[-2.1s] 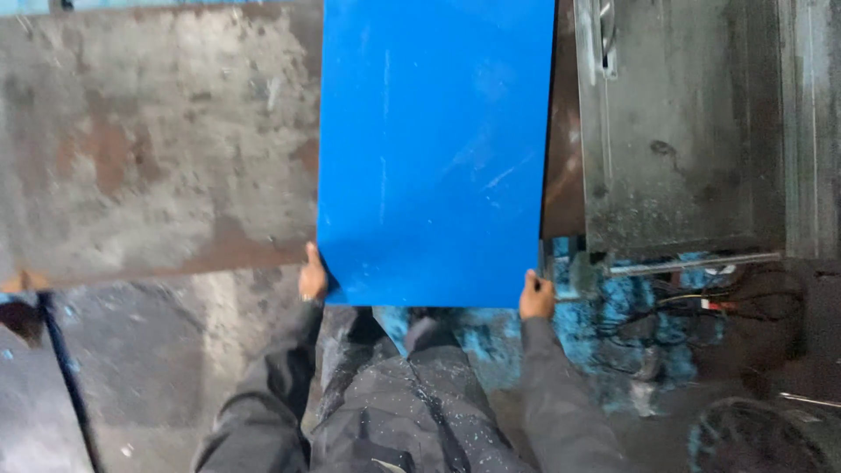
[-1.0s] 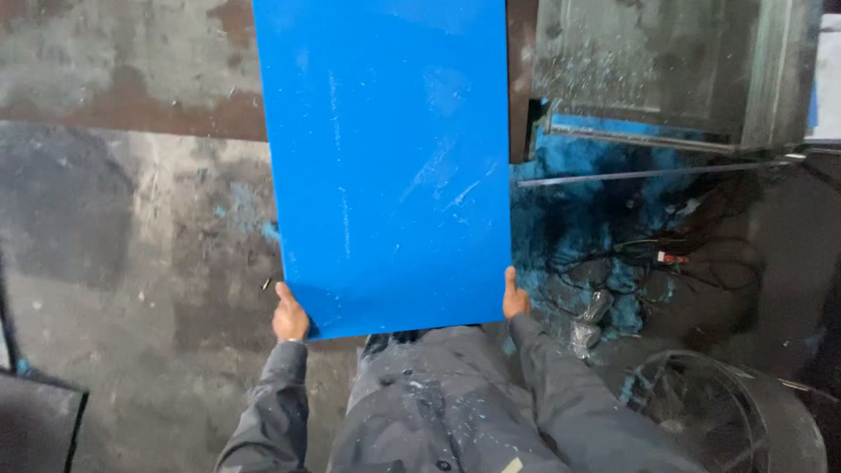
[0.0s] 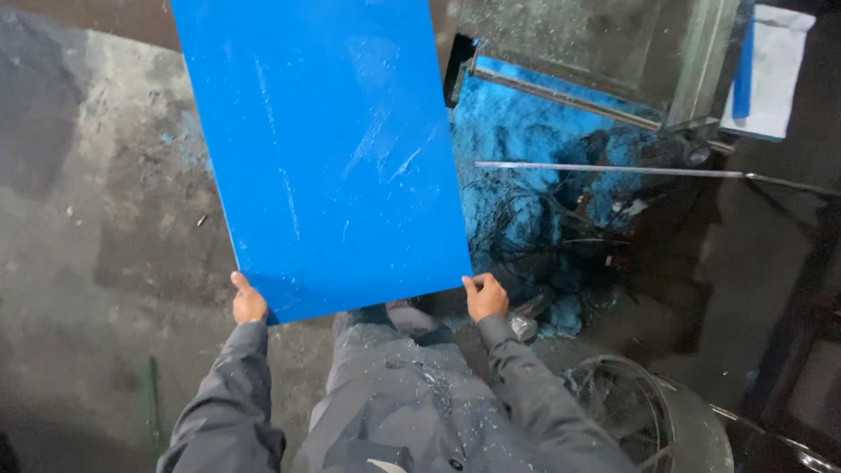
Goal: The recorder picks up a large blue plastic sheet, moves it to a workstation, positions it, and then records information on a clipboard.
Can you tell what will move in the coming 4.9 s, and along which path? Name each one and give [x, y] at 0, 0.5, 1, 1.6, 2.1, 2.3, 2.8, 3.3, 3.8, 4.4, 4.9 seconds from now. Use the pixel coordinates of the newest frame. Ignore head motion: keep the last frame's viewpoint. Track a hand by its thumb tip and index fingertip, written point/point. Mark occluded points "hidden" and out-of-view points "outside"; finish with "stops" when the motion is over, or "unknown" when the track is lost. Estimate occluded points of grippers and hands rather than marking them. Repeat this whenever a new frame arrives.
large blue plastic sheet: [322, 121] [325, 139] [324, 138] [346, 96] [332, 125] [320, 133] [350, 200] [432, 216] [483, 222] [476, 224] [471, 230]
left hand: [236, 272]/[259, 289] [244, 297]/[263, 308] [246, 298]/[268, 309] [254, 286]/[272, 294] [238, 248]/[257, 266] [228, 254]/[246, 269] [248, 319]/[260, 327] [307, 307]/[310, 316] [351, 296]/[343, 304] [350, 299]/[344, 304] [344, 304]/[344, 303]
right hand: [464, 278]/[476, 283] [474, 297]/[481, 303] [474, 302]/[484, 304] [491, 286]/[504, 294] [458, 207]/[467, 225] [449, 214]/[461, 229] [473, 294]/[480, 300] [524, 331]/[522, 335] [551, 345]/[553, 352] [552, 346]/[555, 352] [542, 440]/[531, 446]

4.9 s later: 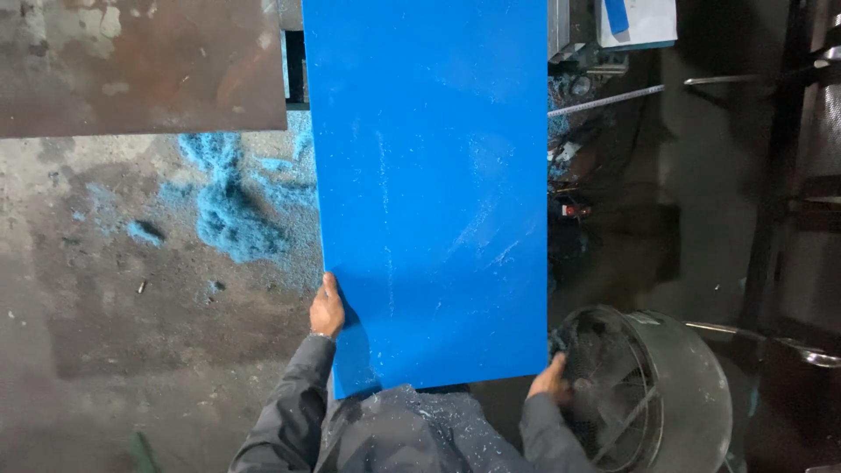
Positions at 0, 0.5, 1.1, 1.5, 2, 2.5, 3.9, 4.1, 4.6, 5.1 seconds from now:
large blue plastic sheet: [431, 171] [427, 173] [392, 171] [393, 170] [393, 164] [385, 166] [393, 159] [393, 159] [409, 173] [405, 169]
left hand: [329, 276]/[332, 279] [335, 259]/[310, 248] [434, 145]/[440, 64] [429, 133]/[436, 48] [429, 123]/[437, 35] [429, 121]/[438, 34] stops
right hand: [556, 347]/[550, 359] [425, 367]/[423, 369] [390, 385]/[382, 389] [396, 382]/[386, 387] [388, 374]/[390, 381] [382, 382]/[382, 380] [391, 381]/[389, 379] [395, 379]/[388, 380] stops

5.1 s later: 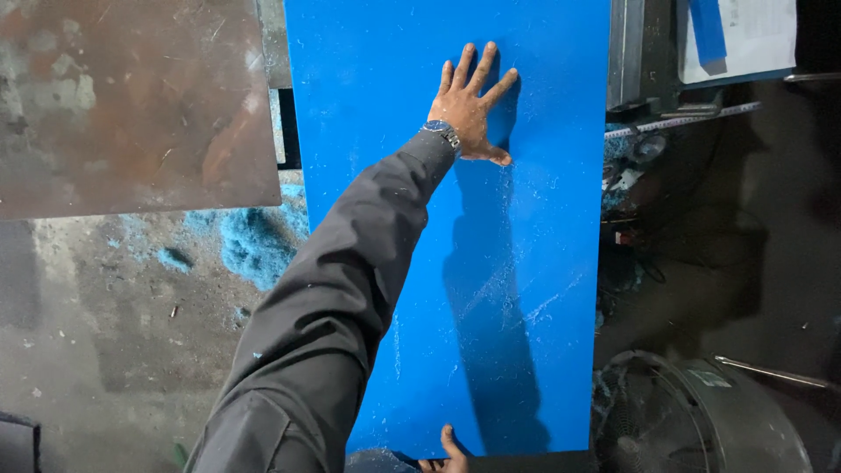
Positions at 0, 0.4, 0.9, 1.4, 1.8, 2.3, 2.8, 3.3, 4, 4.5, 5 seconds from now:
large blue plastic sheet: [453, 201] [450, 201] [453, 198] [452, 187] [453, 179] [455, 170] [451, 157] [472, 124] [477, 94] [482, 98] [485, 104]
right hand: [449, 425]/[445, 424] [448, 424]/[441, 419] [445, 409]/[434, 411] [448, 406]/[438, 403] [445, 390]/[441, 390] [448, 363]/[447, 359] [452, 330]/[450, 330] [464, 297]/[462, 296] [464, 303]/[478, 285] [528, 246]/[534, 187] [534, 215]/[538, 146]

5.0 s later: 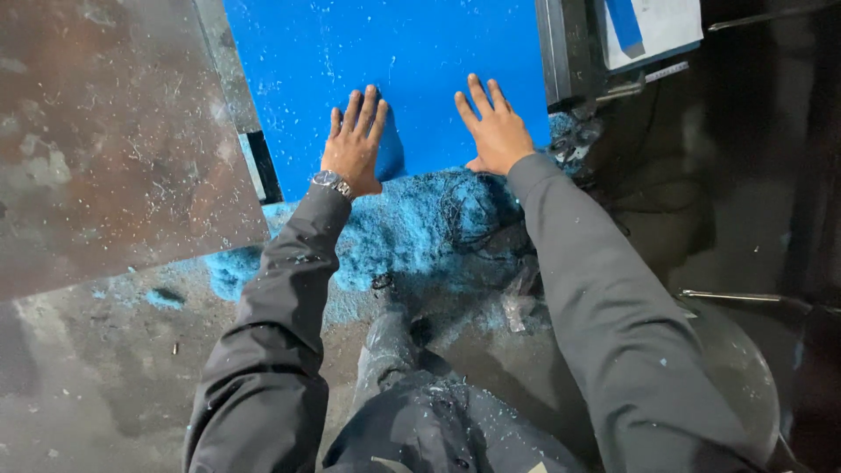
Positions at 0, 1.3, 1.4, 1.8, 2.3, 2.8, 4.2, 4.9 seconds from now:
large blue plastic sheet: [392, 59] outside outside outside outside outside outside outside
left hand: [372, 188]/[383, 101] [414, 215]/[402, 177] [414, 214]/[400, 174] [415, 205]/[401, 169] [417, 183]/[405, 147] [427, 148]/[404, 98] [444, 141]/[407, 64] [447, 133]/[409, 55]
right hand: [470, 170]/[457, 95] [460, 141]/[445, 54] [460, 138]/[445, 51] [459, 119]/[442, 25] [452, 63]/outside [460, 36]/outside outside outside

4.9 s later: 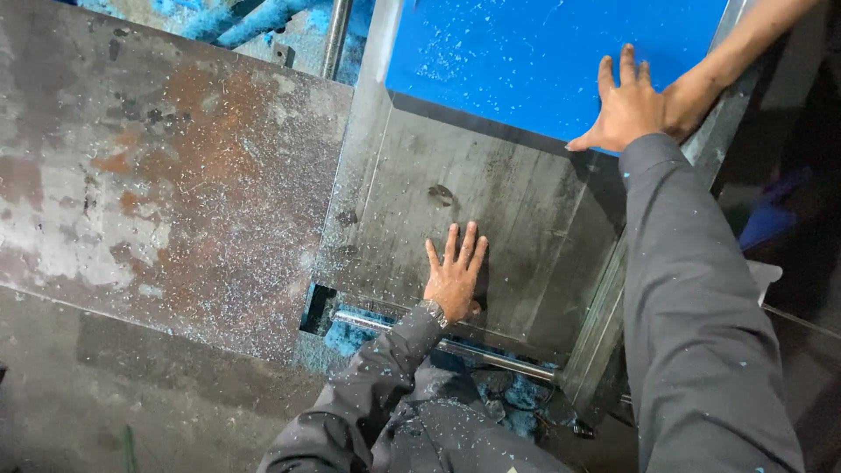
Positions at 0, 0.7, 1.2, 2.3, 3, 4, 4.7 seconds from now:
large blue plastic sheet: [552, 55] [571, 13] outside hidden hidden hidden hidden
left hand: [475, 311]/[481, 237] [480, 296]/[486, 222] [479, 283]/[485, 205] [480, 294]/[492, 225] [427, 418]/[432, 392] [631, 458]/[640, 428] [609, 438]/[614, 416]
right hand: [572, 150]/[609, 56] [595, 91]/outside [620, 18]/outside [531, 213]/[549, 192] [466, 432]/[475, 424] [559, 443]/[555, 438] [645, 435]/[650, 438]

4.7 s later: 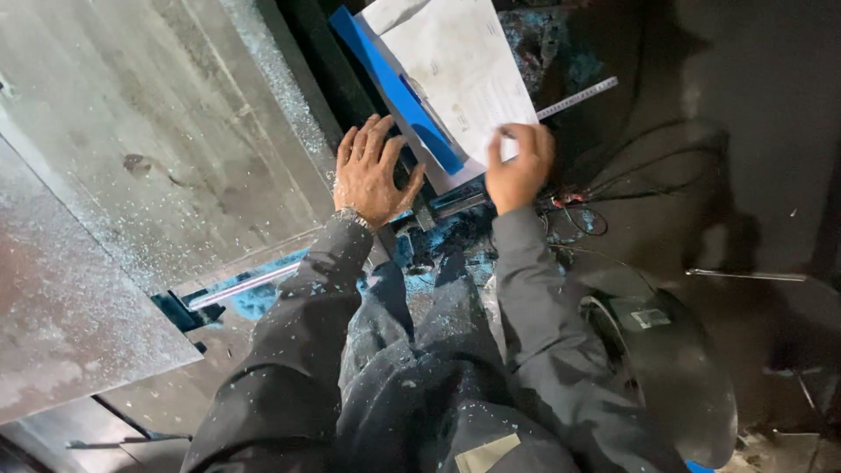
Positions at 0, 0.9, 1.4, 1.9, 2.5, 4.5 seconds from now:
clipboard with white papers: [449, 81] [449, 81] [453, 70] [493, 95] [533, 92] [491, 104]
narrow blue plastic strip: [397, 92] [397, 92] [397, 92] [448, 131] [452, 115] hidden
purple pen: [413, 91] [579, 150] [532, 148] [591, 156] [638, 42] [592, 75]
left hand: [419, 166]/[401, 138] [418, 165]/[402, 139] [416, 159]/[398, 132] [468, 131]/[427, 107] [468, 131]/[439, 94] unknown
right hand: [506, 127]/[515, 125] [577, 127]/[590, 117] [513, 133]/[530, 116] [575, 140]/[591, 118] [607, 53]/[632, 25] [570, 68]/[575, 57]

